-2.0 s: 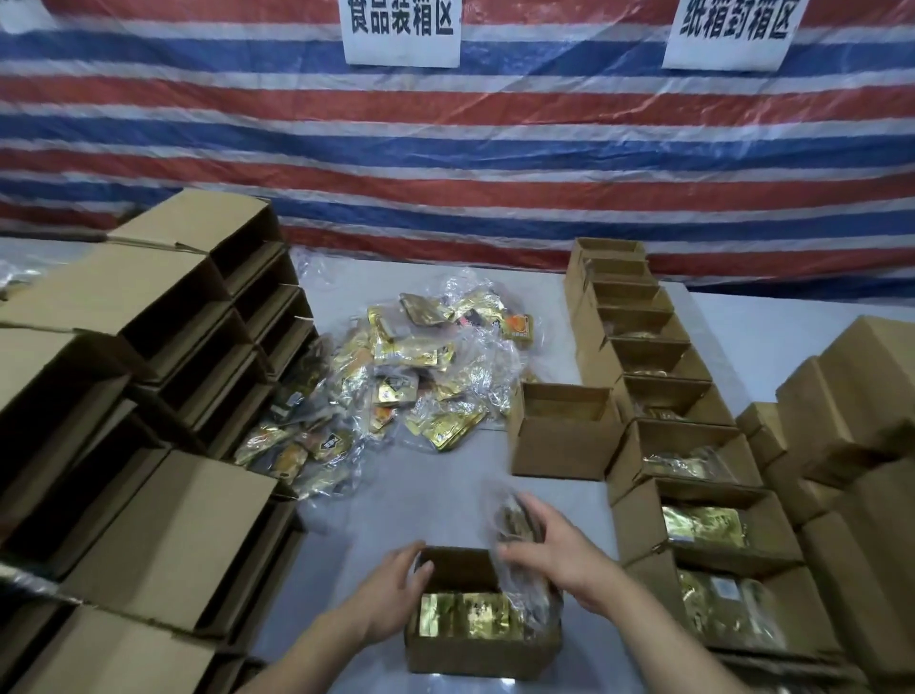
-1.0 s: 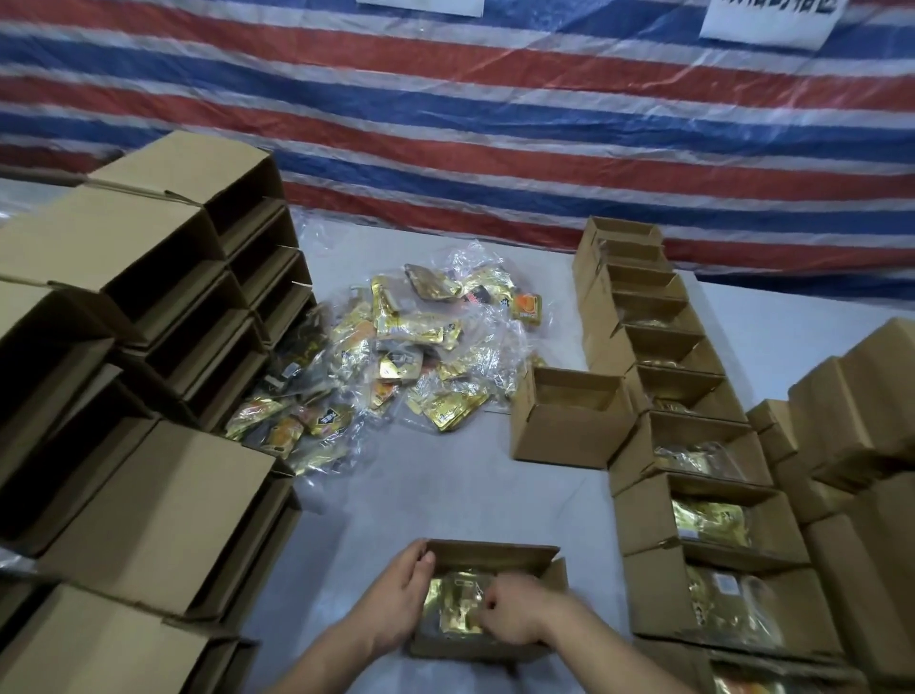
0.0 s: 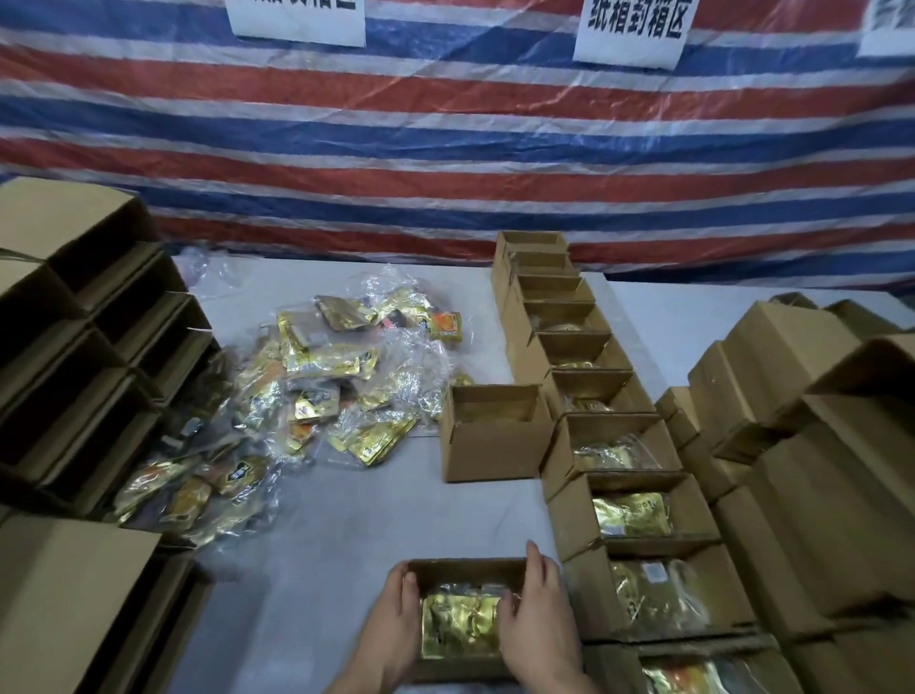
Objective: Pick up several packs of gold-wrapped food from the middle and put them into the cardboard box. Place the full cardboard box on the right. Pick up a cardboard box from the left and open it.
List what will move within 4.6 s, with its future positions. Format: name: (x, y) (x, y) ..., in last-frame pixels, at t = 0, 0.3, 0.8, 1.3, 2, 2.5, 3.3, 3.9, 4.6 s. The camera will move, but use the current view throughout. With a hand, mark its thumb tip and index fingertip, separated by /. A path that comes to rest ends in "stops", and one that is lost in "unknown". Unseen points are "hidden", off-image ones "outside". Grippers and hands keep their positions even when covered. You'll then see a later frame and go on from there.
small open cardboard box: (469, 621) (492, 557) (502, 485) (499, 481) (509, 476) stops
small open cardboard box: outside outside outside outside outside outside outside (443, 571) (429, 618)
clear bag of gold food packs: (460, 622) (489, 558) (496, 487) (495, 484) (503, 476) stops
left hand: (407, 573)/(412, 559) (439, 513)/(437, 501) (453, 448)/(442, 432) (457, 444)/(445, 436) (195, 475)/(200, 468) outside outside (410, 513)/(412, 514) (416, 564)/(401, 565)
right hand: (503, 580)/(531, 533) (530, 522)/(539, 485) (531, 456)/(540, 428) (525, 447)/(539, 416) (417, 448)/(426, 437) (226, 478)/(243, 451) (202, 363)/(196, 384) (498, 513)/(494, 515) (477, 561)/(474, 557)

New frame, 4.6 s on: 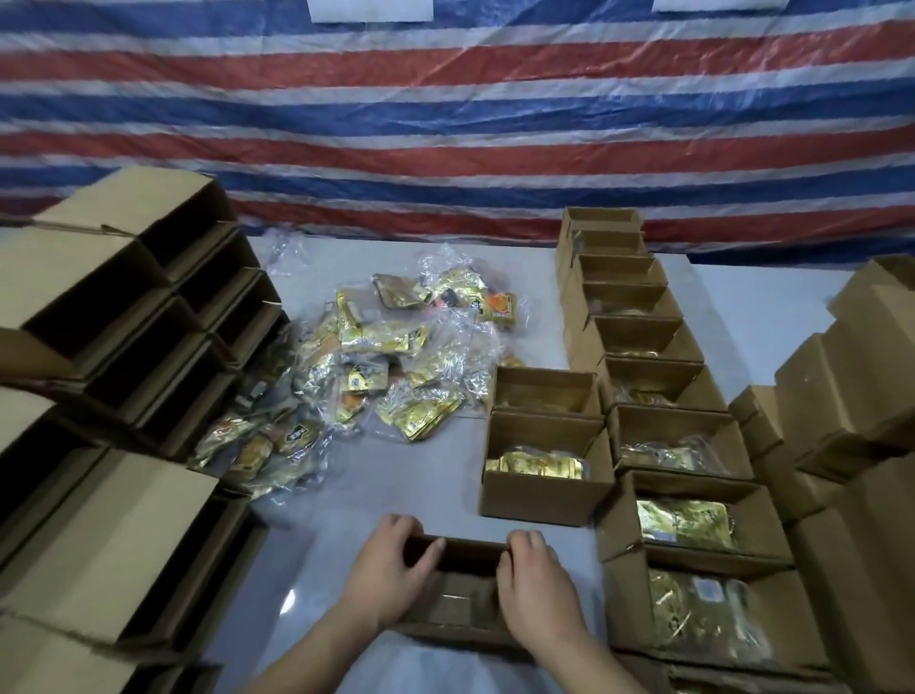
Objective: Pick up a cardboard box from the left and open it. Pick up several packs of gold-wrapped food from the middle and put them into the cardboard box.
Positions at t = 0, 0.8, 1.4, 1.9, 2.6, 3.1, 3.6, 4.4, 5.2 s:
small open cardboard box: (457, 594) (473, 585) (473, 585) (473, 585) (479, 613) (483, 611) (487, 610) hidden hidden
clear bag of gold food packs: (419, 412) (424, 402) (410, 397) (500, 399) (431, 591) (433, 602) (439, 609) hidden hidden
clear bag of gold food packs: hidden hidden hidden hidden hidden hidden (459, 370) (459, 370) (480, 355)
left hand: (439, 538)/(426, 538) (429, 427)/(426, 394) (411, 418)/(409, 393) (497, 432)/(491, 354) (399, 540)/(409, 559) (405, 533)/(414, 554) (406, 538)/(413, 561) (460, 390)/(468, 366) (474, 352)/(469, 357)
right hand: (501, 545)/(500, 541) (517, 468)/(514, 478) (428, 424)/(445, 407) (473, 400)/(463, 380) (425, 635)/(424, 581) (423, 627)/(446, 574) (442, 597)/(448, 614) (526, 405)/(517, 409) (520, 394)/(506, 398)

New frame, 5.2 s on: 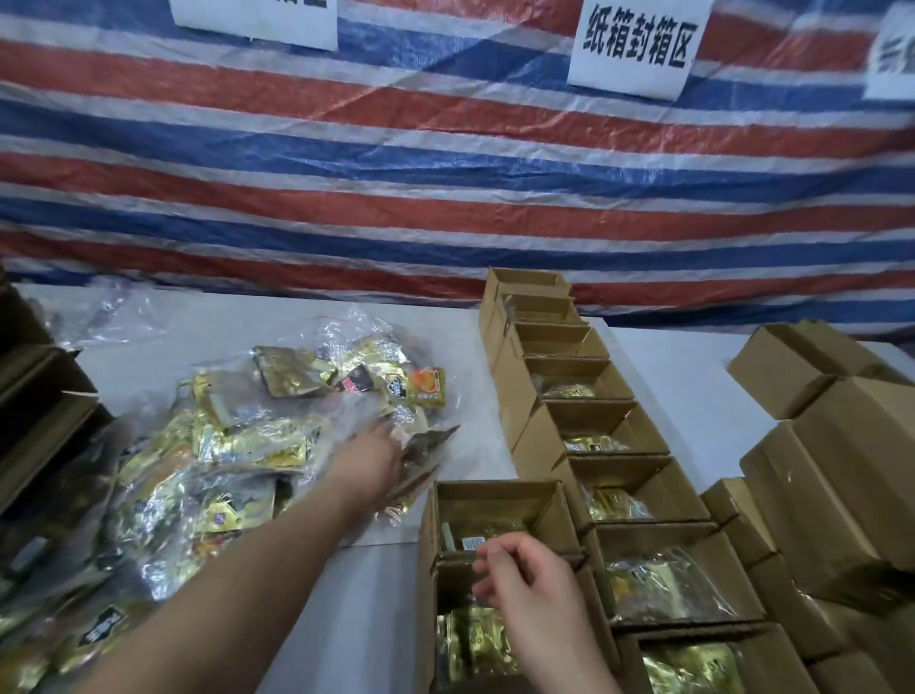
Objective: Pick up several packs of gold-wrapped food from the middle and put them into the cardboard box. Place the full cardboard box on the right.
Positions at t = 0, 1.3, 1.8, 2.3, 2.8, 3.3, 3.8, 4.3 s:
clear bag of gold food packs: (407, 458) outside outside outside outside outside outside outside
left hand: (400, 455)/(394, 460) outside outside outside outside outside outside/(441, 659) outside/(452, 663)
right hand: (486, 548)/(468, 560) outside outside outside outside outside/(629, 682) outside/(618, 638) outside/(609, 632)

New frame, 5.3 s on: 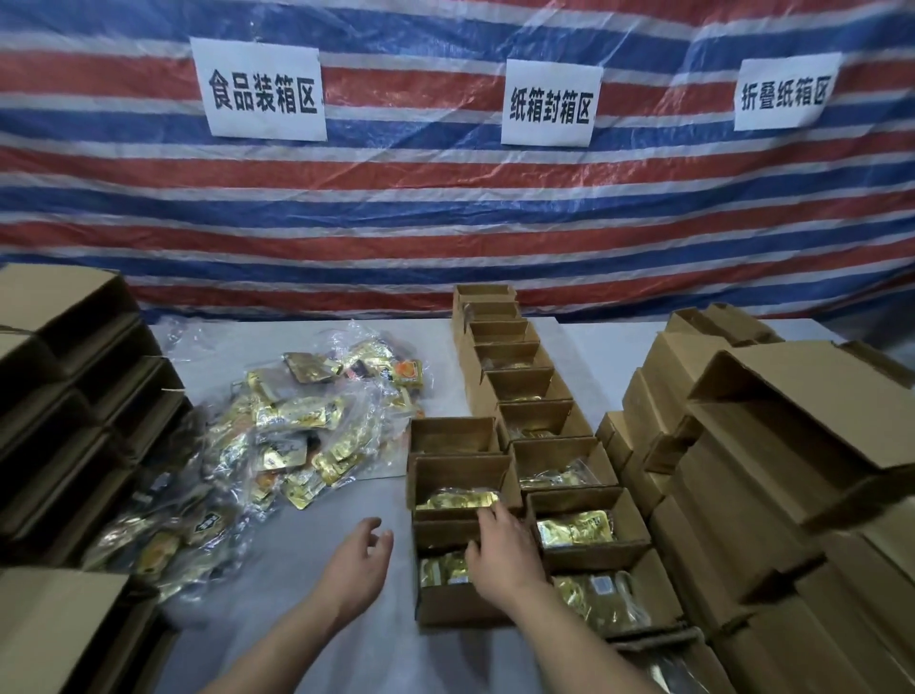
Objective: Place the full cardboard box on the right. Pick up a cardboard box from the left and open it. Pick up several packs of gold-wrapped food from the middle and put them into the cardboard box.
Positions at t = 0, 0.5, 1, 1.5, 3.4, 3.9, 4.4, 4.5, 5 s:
small open cardboard box: (26, 379) (26, 379) (26, 379) (6, 398) hidden hidden outside outside (366, 691)
left hand: (388, 526)/(380, 517) (257, 525)/(267, 509) (63, 541)/(88, 521) outside unknown
right hand: (469, 536)/(476, 507) (381, 557)/(393, 537) (277, 535)/(288, 506) (126, 501)/(148, 471) unknown

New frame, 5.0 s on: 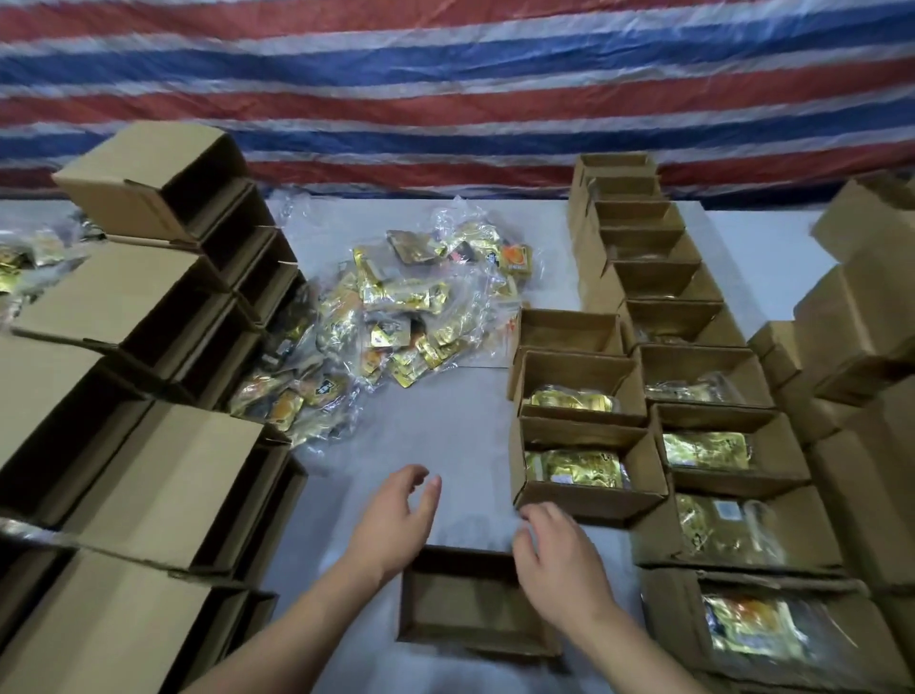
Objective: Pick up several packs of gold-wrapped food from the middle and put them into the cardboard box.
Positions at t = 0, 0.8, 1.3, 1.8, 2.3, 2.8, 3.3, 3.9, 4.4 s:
clear bag of gold and dark food packs: (406, 296) (406, 296) (414, 291) (431, 295) (413, 321) (401, 288) (431, 290) (501, 350) (547, 443)
left hand: (435, 477)/(430, 477) (455, 323)/(443, 316) (434, 311)/(430, 308) (404, 252)/(394, 269) (420, 284)/(387, 296) (378, 203)/(356, 238) (428, 165)/(416, 218) (492, 281)/(486, 275) (501, 371)/(515, 353)
right hand: (519, 524)/(515, 512) (523, 383)/(514, 385) (524, 347)/(514, 350) (454, 323)/(459, 320) (407, 360)/(422, 342) (416, 347)/(430, 294) (431, 270)/(413, 270) (502, 333)/(482, 326) (512, 438)/(501, 415)

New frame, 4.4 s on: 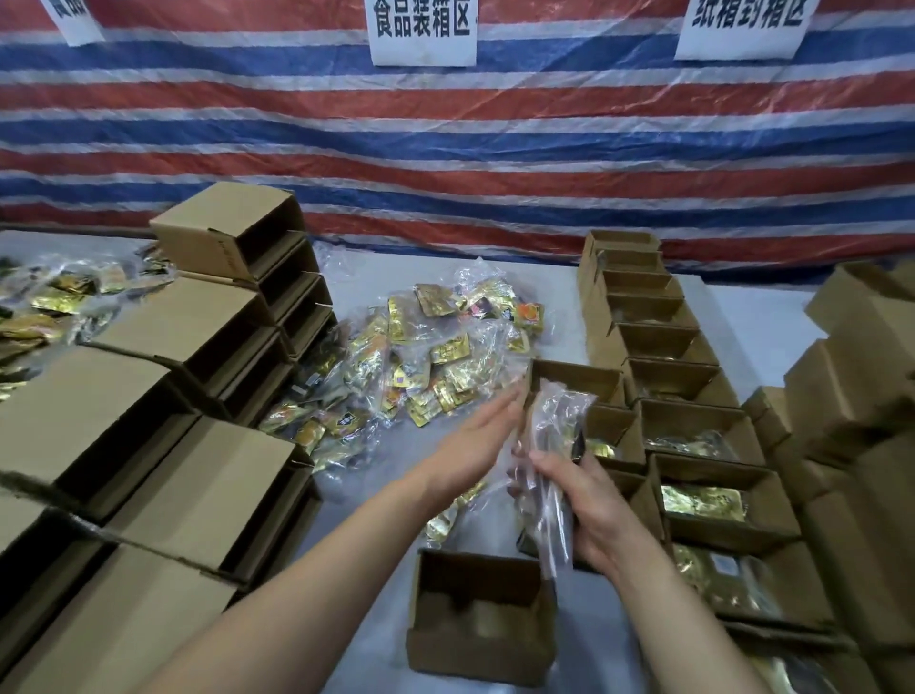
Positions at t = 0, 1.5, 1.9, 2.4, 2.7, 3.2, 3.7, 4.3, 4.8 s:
small open cardboard box: (480, 615) (465, 636) (467, 604) (467, 604) (467, 604) (467, 604) (474, 632) (464, 639) (468, 646)
clear bag of gold and dark food packs: (552, 465) (447, 639) (450, 615) (450, 615) (450, 615) (450, 615) hidden hidden hidden
clear bag of gold food packs: (450, 515) (450, 515) (463, 485) (455, 478) (486, 435) (564, 477) (452, 630) (460, 648) (474, 645)
left hand: (515, 402)/(527, 390) (429, 572)/(429, 585) (442, 490)/(432, 488) (455, 498)/(433, 475) (459, 457)/(468, 402) (462, 475)/(460, 454) (444, 574)/(447, 602) (429, 561)/(429, 586) (436, 572)/(431, 596)
right hand: (522, 459)/(512, 444) (432, 627)/(446, 648) (509, 554)/(500, 563) (535, 511)/(522, 516) (470, 431)/(469, 427) (542, 442)/(518, 447) (467, 641)/(462, 620) (451, 669)/(450, 627) (428, 650)/(426, 635)

